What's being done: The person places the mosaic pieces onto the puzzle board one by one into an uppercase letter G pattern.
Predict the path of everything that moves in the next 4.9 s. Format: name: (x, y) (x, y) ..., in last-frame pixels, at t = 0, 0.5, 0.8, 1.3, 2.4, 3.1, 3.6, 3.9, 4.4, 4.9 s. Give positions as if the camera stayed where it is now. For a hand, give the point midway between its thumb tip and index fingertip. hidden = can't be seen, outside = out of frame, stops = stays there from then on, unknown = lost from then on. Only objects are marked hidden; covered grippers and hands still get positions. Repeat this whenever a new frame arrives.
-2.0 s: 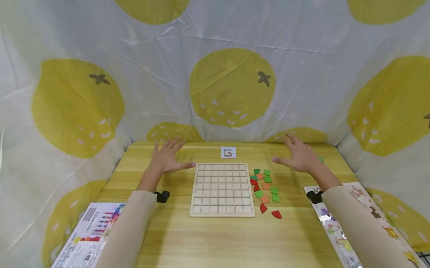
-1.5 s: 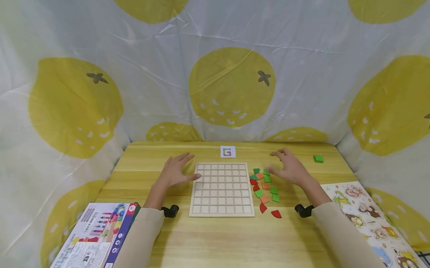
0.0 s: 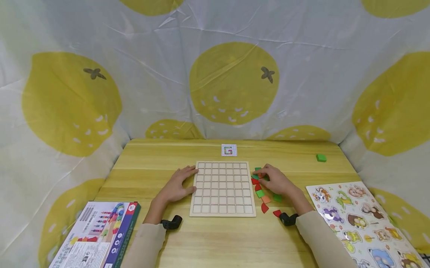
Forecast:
dark green quarter-circle tile: (255, 176) (257, 177) (257, 177) (255, 175) (223, 173) (210, 170) stops
right hand: (253, 178) (254, 179) (253, 179) (251, 178) (219, 176) (207, 172) stops

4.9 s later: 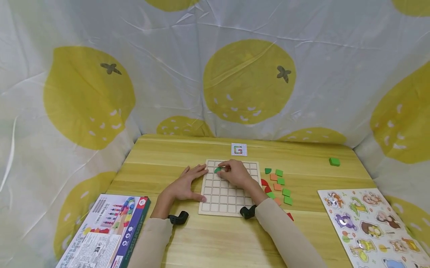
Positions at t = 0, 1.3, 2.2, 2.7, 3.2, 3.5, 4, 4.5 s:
light green square tile: (286, 192) (286, 192) (287, 190) (288, 189) (287, 186) (281, 180) (260, 172) (239, 170)
right hand: (213, 170) (275, 180) (283, 190) (284, 192) (284, 189) (277, 182) (256, 175) (236, 172)

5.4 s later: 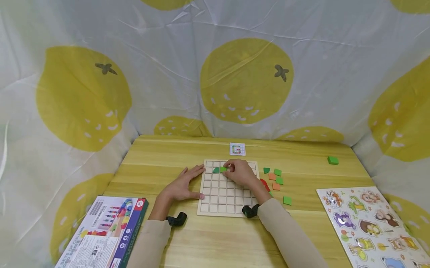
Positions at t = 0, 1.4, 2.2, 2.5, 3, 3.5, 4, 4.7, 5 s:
orange square tile: (276, 186) (276, 186) (276, 186) (276, 186) (277, 188) (277, 188) (277, 186) (259, 174) (247, 171)
right hand: (219, 171) (230, 172) (263, 186) (268, 188) (271, 189) (272, 190) (272, 188) (254, 177) (242, 173)

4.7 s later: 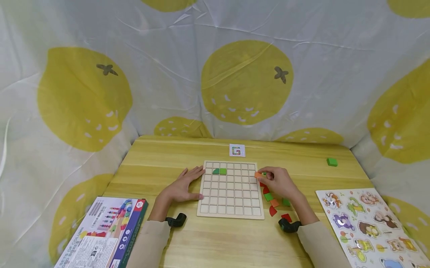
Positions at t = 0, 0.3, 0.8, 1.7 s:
orange square tile: (259, 175) (247, 172) (236, 172) (230, 171)
right hand: (253, 178) (242, 174) (230, 172) (225, 172)

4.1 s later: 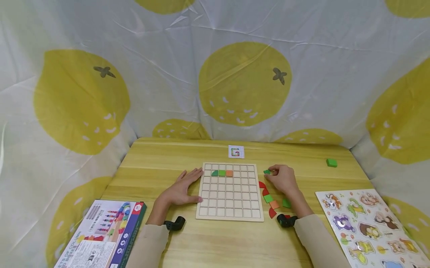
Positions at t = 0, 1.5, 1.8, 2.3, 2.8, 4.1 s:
dark green quarter-circle tile: (267, 172) (258, 171) (250, 173) (239, 172) (236, 174) (236, 174)
right hand: (263, 173) (252, 174) (245, 175) (234, 175) (230, 175) (237, 175)

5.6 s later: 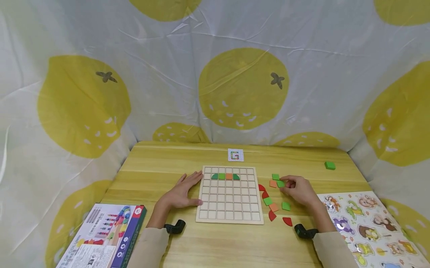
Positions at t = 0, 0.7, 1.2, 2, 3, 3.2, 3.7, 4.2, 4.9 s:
light green square tile: (280, 184) (280, 183) (275, 179) (242, 178) (216, 181) stops
right hand: (277, 185) (277, 186) (271, 182) (238, 181) (211, 183) (211, 183) (209, 183) (210, 182) (241, 183)

